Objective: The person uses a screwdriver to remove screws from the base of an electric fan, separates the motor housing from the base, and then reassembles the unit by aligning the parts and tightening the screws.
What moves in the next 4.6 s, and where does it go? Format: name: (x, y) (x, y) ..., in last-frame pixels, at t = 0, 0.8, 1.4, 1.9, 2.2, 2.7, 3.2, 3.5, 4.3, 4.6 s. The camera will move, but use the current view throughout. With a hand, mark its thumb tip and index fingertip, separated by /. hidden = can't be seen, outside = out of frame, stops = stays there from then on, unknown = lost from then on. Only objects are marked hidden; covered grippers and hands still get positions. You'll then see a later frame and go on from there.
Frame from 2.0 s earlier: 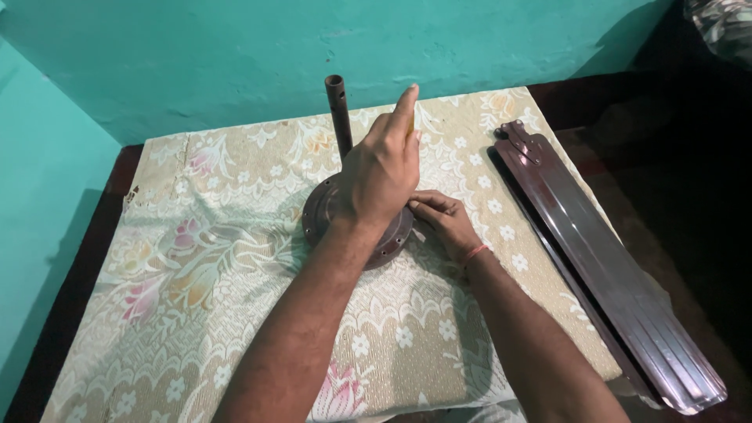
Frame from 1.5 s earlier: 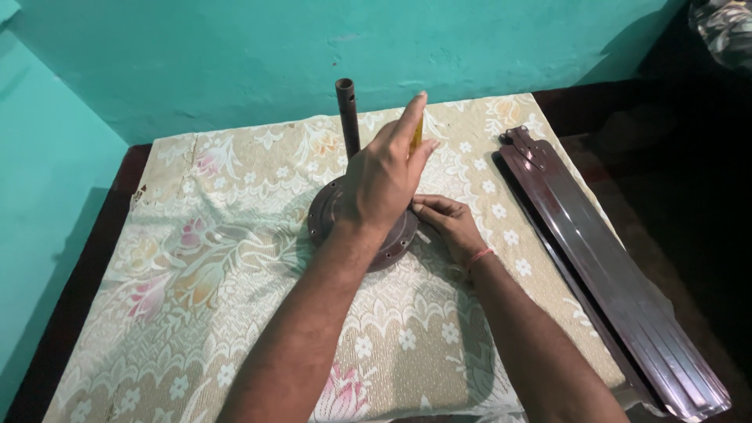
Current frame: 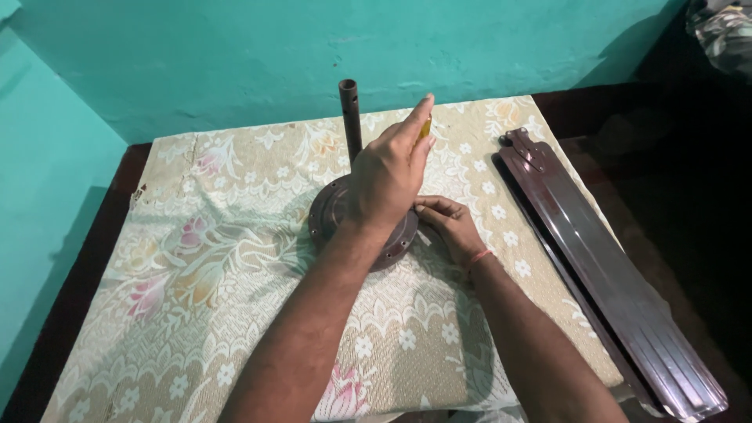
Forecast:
yellow-handled screwdriver: (424, 134) (426, 144) (420, 142) (412, 150) (416, 139) (413, 153) (417, 141) (423, 140) (423, 145) (426, 149)
left hand: (433, 138)/(427, 97) (438, 147)/(440, 112) (422, 142)/(428, 108) (422, 145)/(420, 111) (416, 138)/(413, 99) (419, 142)/(412, 98) (421, 145)/(420, 95) (432, 142)/(430, 93) (434, 149)/(434, 103) (439, 151)/(440, 104)

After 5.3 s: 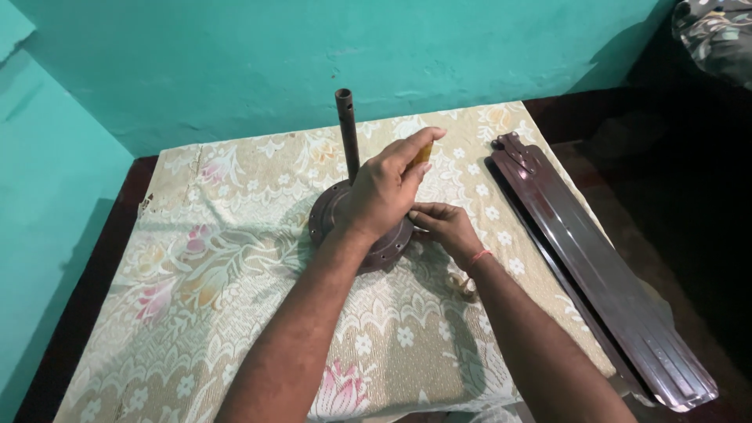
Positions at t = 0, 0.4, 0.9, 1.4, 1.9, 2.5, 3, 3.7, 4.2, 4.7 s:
yellow-handled screwdriver: (421, 157) (422, 156) (421, 157) (408, 153) (396, 157) (400, 156) (391, 147) (388, 165) (322, 180) (320, 217)
left hand: (428, 164)/(438, 126) (429, 158)/(437, 126) (427, 166)/(427, 121) (417, 159)/(411, 116) (405, 154)/(395, 113) (408, 157)/(403, 116) (399, 147)/(388, 103) (397, 165)/(389, 124) (328, 178)/(304, 130) (326, 214)/(317, 212)
right hand: (417, 215)/(409, 210) (414, 215)/(407, 210) (417, 224)/(411, 203) (412, 209)/(408, 207) (407, 210)/(403, 197) (411, 208)/(408, 210) (416, 212)/(404, 201) (438, 287)/(421, 244) (406, 210)/(405, 199) (412, 217)/(405, 200)

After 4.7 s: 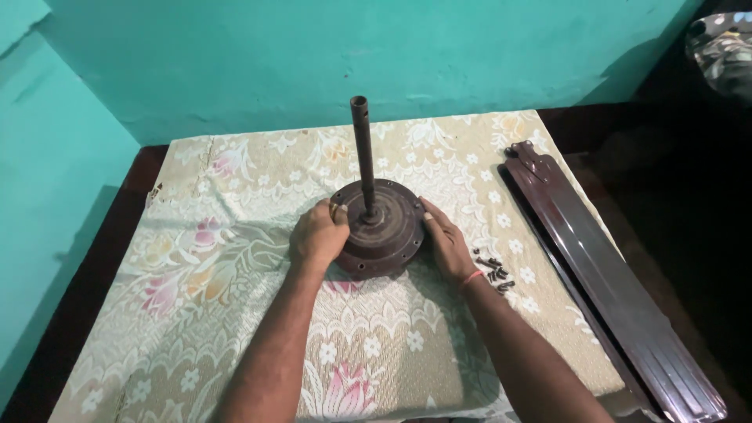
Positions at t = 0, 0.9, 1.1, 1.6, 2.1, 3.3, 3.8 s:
yellow-handled screwdriver: (334, 213) (362, 212) (361, 212) (360, 214) (358, 215) (307, 215) hidden
left hand: (340, 210)/(331, 208) (380, 206)/(370, 209) (376, 206)/(368, 203) (377, 208)/(369, 203) (376, 208)/(368, 212) (313, 221)/(303, 203) (352, 272)/(317, 207)
right hand: (427, 216)/(420, 200) (423, 219)/(419, 204) (420, 224)/(418, 216) (430, 210)/(427, 209) (442, 216)/(447, 214) (397, 267)/(431, 202) (397, 272)/(423, 199)

